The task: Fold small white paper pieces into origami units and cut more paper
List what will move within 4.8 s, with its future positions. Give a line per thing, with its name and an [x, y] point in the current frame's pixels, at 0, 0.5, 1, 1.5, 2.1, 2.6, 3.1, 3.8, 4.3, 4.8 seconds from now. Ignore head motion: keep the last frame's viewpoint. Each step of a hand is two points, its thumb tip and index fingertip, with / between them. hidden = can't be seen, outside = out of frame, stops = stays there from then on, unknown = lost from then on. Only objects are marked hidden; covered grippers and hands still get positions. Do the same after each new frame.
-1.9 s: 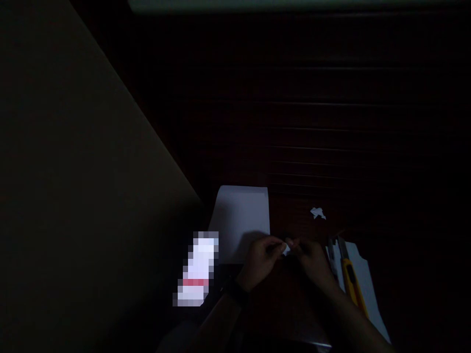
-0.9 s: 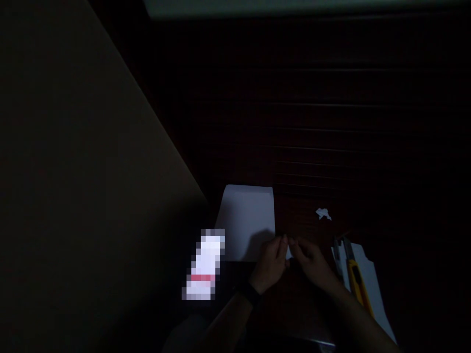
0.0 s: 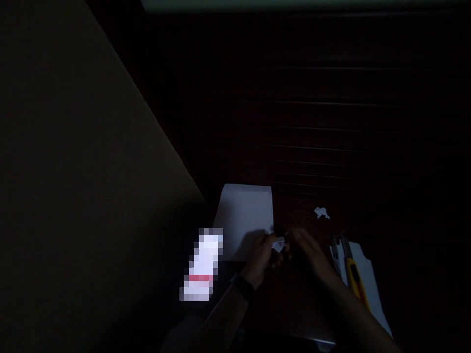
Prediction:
small white origami frog: [278, 245] [282, 247] [286, 239] [288, 242] [289, 244] [288, 246] [290, 247] [292, 248] stops
left hand: [277, 234]/[286, 245] [277, 234]/[288, 245] [287, 242]/[286, 232] [285, 242]/[286, 235] [289, 244]/[289, 237] [287, 244]/[289, 241] [287, 244]/[289, 241] [291, 247]/[292, 244] stops
right hand: [296, 237]/[286, 239] [288, 248]/[283, 241] [293, 241]/[289, 233] [293, 247]/[290, 237] [297, 247]/[294, 238] [294, 246]/[292, 239] [294, 246]/[292, 239] [298, 251]/[297, 244] stops

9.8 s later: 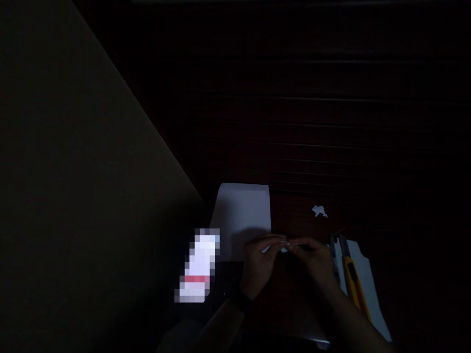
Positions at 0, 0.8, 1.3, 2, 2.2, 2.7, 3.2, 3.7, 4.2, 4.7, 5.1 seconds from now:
small white origami frog: [285, 247] [290, 246] [289, 245] [292, 244] [294, 246] [291, 246] [289, 249] [288, 250] [290, 255] [290, 248] [288, 249]
left hand: [282, 242]/[287, 241] [285, 243]/[288, 241] [295, 252]/[290, 235] [295, 250]/[292, 239] [294, 250]/[292, 241] [286, 242]/[293, 242] [284, 239]/[288, 247] [284, 243]/[286, 255] [285, 242]/[291, 254] [293, 250]/[296, 243] [284, 243]/[287, 245]
right hand: [288, 245]/[289, 243] [287, 247]/[289, 243] [291, 245]/[292, 246] [292, 246]/[300, 243] [291, 246]/[300, 244] [292, 244]/[300, 241] [293, 242]/[294, 236] [291, 245]/[295, 237] [287, 253]/[289, 238] [291, 252]/[295, 242] [287, 247]/[290, 240]

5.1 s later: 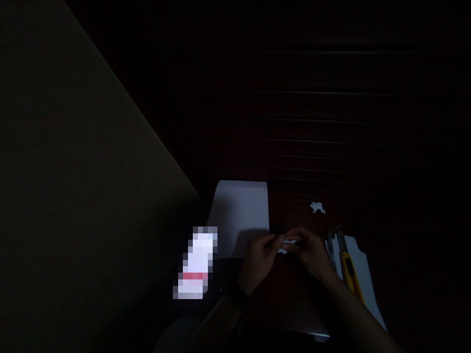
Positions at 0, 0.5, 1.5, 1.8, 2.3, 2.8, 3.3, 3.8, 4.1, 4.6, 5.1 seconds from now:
small white origami frog: [286, 245] [282, 249] [285, 251] [284, 240] [285, 238] [283, 237] [287, 261] [293, 270] [286, 270] [282, 268] [282, 268]
clear pen: [330, 249] [330, 249] [330, 249] [330, 249] [330, 249] [330, 249] [330, 249] [330, 249] [326, 248] [319, 246] [314, 251]
left hand: [282, 239]/[285, 241] [279, 237]/[279, 247] [281, 237]/[279, 251] [281, 237]/[283, 243] [280, 237]/[281, 228] [283, 242]/[278, 229] [291, 271]/[285, 251] [295, 283]/[287, 261] [288, 278]/[284, 262] [291, 304]/[294, 282] [300, 315]/[298, 283]
right hand: [285, 244]/[288, 236] [289, 241]/[289, 253] [288, 243]/[290, 259] [289, 242]/[283, 237] [295, 240]/[288, 230] [288, 245]/[288, 233] [289, 257]/[288, 257] [293, 259]/[294, 249] [337, 253]/[336, 243] [330, 252]/[321, 243] [313, 252]/[308, 256]

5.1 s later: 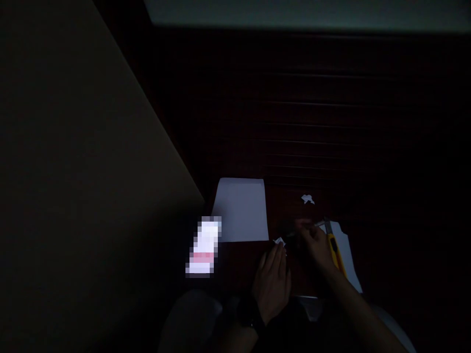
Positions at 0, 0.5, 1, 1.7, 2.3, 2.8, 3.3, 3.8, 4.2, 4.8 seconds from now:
clear pen: [303, 230] [292, 229] stops
right hand: [301, 225]/[297, 230] [283, 230]/[283, 236] [279, 232]/[281, 239] [278, 233]/[281, 239] [278, 233]/[282, 240] [280, 233]/[283, 240] stops

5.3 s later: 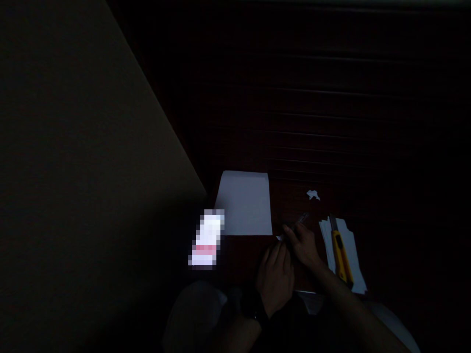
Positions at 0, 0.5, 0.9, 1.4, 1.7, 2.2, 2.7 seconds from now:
small white origami frog: [280, 238] [280, 238] [280, 238] [280, 238] [282, 241] [282, 242] [289, 213]
clear pen: [296, 225] [300, 225] [311, 238] stops
left hand: [294, 267]/[292, 249] [293, 267]/[292, 248] [294, 269]/[294, 247] [270, 253]/[275, 252] [267, 258]/[268, 257] stops
right hand: [287, 228]/[288, 234] [291, 226]/[293, 234] [320, 234]/[310, 226] [323, 243]/[312, 233] [293, 247]/[300, 248] [286, 249]/[290, 246] [304, 217]/[296, 210]

